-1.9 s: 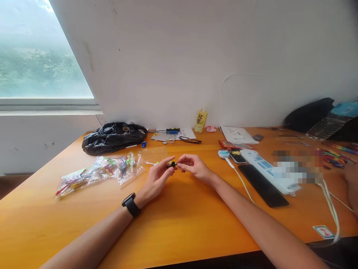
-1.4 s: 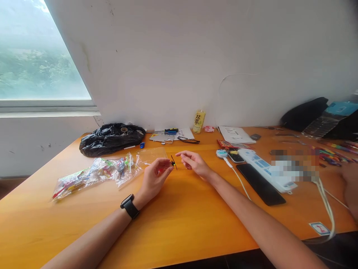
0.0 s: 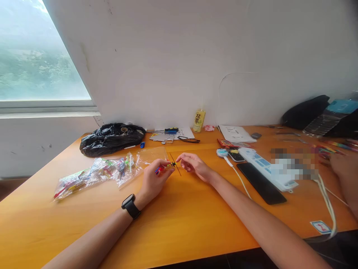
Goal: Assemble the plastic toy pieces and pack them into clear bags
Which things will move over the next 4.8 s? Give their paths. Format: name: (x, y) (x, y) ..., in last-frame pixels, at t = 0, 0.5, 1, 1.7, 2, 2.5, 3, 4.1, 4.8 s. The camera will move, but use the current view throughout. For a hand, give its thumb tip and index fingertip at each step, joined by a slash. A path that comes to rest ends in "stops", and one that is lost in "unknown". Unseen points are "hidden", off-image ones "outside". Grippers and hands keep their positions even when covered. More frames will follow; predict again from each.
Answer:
black plastic toy piece: (175, 164) (178, 166) (179, 169) (187, 170) (190, 171) stops
yellow plastic toy piece: hidden hidden hidden (174, 165) (174, 168) (176, 163) (176, 165) (182, 159) (180, 150)
green plastic toy piece: hidden (167, 164) (176, 161) hidden hidden hidden hidden (189, 162) (189, 162)
blue plastic toy piece: (157, 172) (162, 173) (167, 173) (169, 174) (171, 175) (174, 171) (173, 175) (178, 176) (178, 176)
red plastic toy piece: (162, 169) (163, 169) (173, 172) (174, 174) (184, 169) stops
left hand: (172, 168)/(170, 166) (172, 172)/(170, 162) (170, 175)/(177, 165) (175, 177)/(176, 166) (171, 179)/(175, 161) (165, 179)/(173, 164) (165, 177)/(171, 161) (165, 165)/(170, 157) (156, 161)/(159, 157)
right hand: (181, 155)/(178, 162) (176, 164)/(179, 167) (178, 163)/(185, 165) (175, 169)/(172, 166) (176, 169)/(176, 169) (180, 165)/(179, 166) (180, 165)/(176, 165) (180, 161)/(176, 156) (188, 153)/(183, 154)

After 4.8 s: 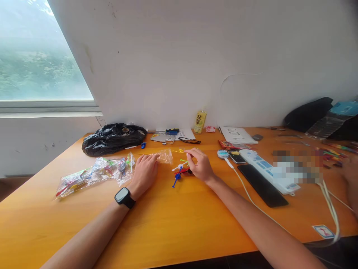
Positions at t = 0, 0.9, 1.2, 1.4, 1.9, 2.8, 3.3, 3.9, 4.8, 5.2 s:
yellow plastic toy piece: (181, 151) (188, 140) (190, 141) (191, 141) (190, 141) (190, 142) (184, 147) (175, 159) (155, 152) (147, 152)
small clear plastic bag: (161, 157) (174, 171) (178, 170) (179, 170) (178, 172) (177, 170) (176, 169) (173, 164) (161, 146) (148, 146)
left hand: (157, 161)/(160, 157) (174, 168)/(173, 163) (176, 173)/(174, 164) (174, 167)/(175, 167) (171, 163)/(172, 172) (172, 162)/(173, 170) (170, 160)/(172, 168) (166, 157)/(170, 160) (159, 154)/(159, 150) (155, 153)/(154, 144)
right hand: (188, 154)/(184, 155) (185, 156)/(187, 143) (192, 151)/(190, 145) (193, 149)/(192, 143) (195, 143)/(193, 143) (184, 131)/(196, 144) (182, 136)/(188, 149) (180, 158)/(172, 146) (172, 154)/(173, 152) (176, 152)/(169, 151)

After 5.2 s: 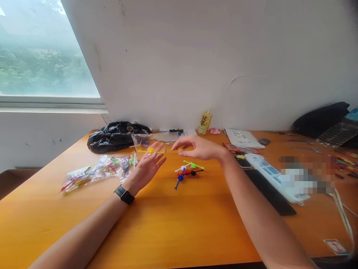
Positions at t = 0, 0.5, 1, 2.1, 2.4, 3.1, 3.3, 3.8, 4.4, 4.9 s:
white plastic toy piece: (183, 168) (183, 168) (184, 168) (182, 147) (181, 150) (177, 143) (173, 146) (173, 144) (165, 148) (159, 151)
small clear plastic bag: (152, 145) (151, 146) (154, 146) (156, 148) (156, 147) (160, 149) (158, 148) (159, 148) (160, 149) (157, 148)
left hand: (158, 153)/(158, 143) (159, 152)/(159, 147) (159, 152)/(157, 151) (159, 153)/(159, 152) (160, 152)/(159, 152) (162, 155)/(163, 153) (162, 154)/(163, 152) (158, 154)/(161, 152) (164, 155)/(160, 155) (166, 157)/(162, 152)
right hand: (180, 153)/(173, 151) (181, 143)/(173, 132) (189, 169)/(187, 166) (182, 150)/(182, 151) (184, 150)/(185, 152) (178, 143)/(179, 145) (176, 145)/(176, 147) (177, 141)/(176, 143) (172, 145)/(172, 144) (171, 140)/(173, 142)

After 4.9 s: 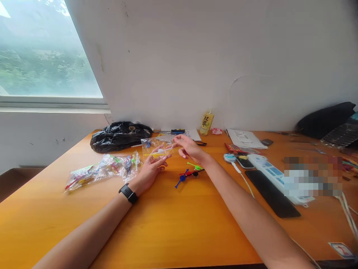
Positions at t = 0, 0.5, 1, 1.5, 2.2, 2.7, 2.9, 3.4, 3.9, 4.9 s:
green plastic toy piece: (197, 168) (197, 168) (197, 167) (186, 142) (167, 147) (162, 150) (157, 153) stops
blue plastic toy piece: (183, 178) (183, 178) (183, 178) (183, 178) (183, 178) (183, 178) (183, 178) (183, 178) (176, 169) (178, 143)
left hand: (168, 157)/(164, 152) (167, 158)/(162, 159) (167, 158)/(163, 156) (161, 152)/(161, 155) (162, 152)/(163, 154) (167, 156)/(164, 158) (169, 158)/(167, 158) (165, 155)/(161, 158) (165, 155)/(160, 158) (164, 155)/(157, 159)
right hand: (173, 141)/(175, 142) (178, 143)/(177, 137) (190, 168)/(190, 164) (193, 134)/(195, 134) (177, 144)/(179, 143) (172, 147)/(173, 146) (168, 152)/(168, 151) (182, 151)/(182, 150) (184, 169)/(184, 166) (184, 143)/(186, 144)

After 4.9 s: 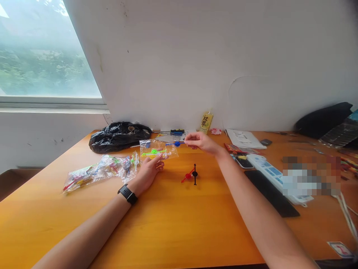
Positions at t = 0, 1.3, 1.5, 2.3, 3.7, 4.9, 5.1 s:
blue plastic toy piece: (177, 143) (152, 146) (152, 146) (153, 145) (155, 146) stops
red plastic toy piece: (188, 176) (188, 176) (188, 176) (181, 145) (165, 145) stops
left hand: (164, 155)/(157, 159) (165, 156)/(161, 158) (165, 156)/(159, 159) (165, 156)/(159, 160) (167, 158)/(165, 161) (169, 158)/(168, 162) (169, 159)/(169, 162)
right hand: (184, 143)/(185, 144) (179, 148)/(177, 148) (190, 167)/(187, 165) (184, 146)/(186, 147) (171, 144)/(170, 143) (173, 138)/(176, 138) (169, 141)/(175, 139)

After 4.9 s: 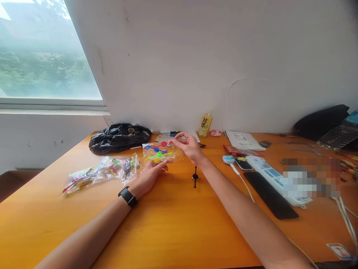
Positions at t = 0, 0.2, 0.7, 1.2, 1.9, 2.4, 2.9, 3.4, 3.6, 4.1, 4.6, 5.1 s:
black plastic toy piece: (195, 176) (195, 176) (195, 176) (195, 176) (195, 176) (195, 176) (195, 176) (194, 152) (189, 128) (168, 158) (168, 168) (166, 166)
yellow plastic toy piece: (156, 159) (156, 159) (156, 159) (181, 161) (180, 173) (180, 177) (179, 175) (178, 174) (179, 176) (180, 176) (181, 176) (180, 162)
green plastic toy piece: (159, 155) (159, 154) (159, 155) (180, 158) (174, 170) (174, 174) (172, 171) (172, 171) (173, 173) (175, 174) (175, 174) (176, 163)
blue plastic toy piece: (156, 149) (156, 149) (156, 150) (174, 160) (177, 170) (176, 174) (175, 173) (174, 173) (175, 173) hidden hidden hidden
red plastic toy piece: (164, 144) (162, 145) (158, 147) (180, 149) (171, 166) (171, 171) (168, 169) (168, 169) (169, 170) (171, 170) (170, 171) (171, 165)
small clear plastic bag: (162, 152) (161, 152) (160, 152) (176, 154) (173, 165) (172, 168) (171, 167) (171, 166) (172, 167) (173, 169) (172, 167) (173, 157)
left hand: (168, 160)/(167, 163) (169, 161)/(168, 163) (168, 160)/(164, 163) (149, 150)/(172, 154) (178, 173)/(180, 160) (181, 179)/(185, 169) (179, 176)/(182, 170) (179, 176)/(182, 171) (180, 178)/(181, 174) (182, 180)/(185, 171) (180, 177)/(182, 166) (179, 171)/(179, 162)
right hand: (172, 140)/(176, 139) (168, 143)/(174, 140) (168, 145)/(166, 141) (178, 138)/(172, 130) (172, 150)/(164, 144) (172, 146)/(171, 144) (185, 146)/(187, 150) (195, 146)/(194, 144) (196, 124)/(198, 123) (173, 149)/(165, 152) (173, 152)/(170, 145) (176, 142)/(172, 143)

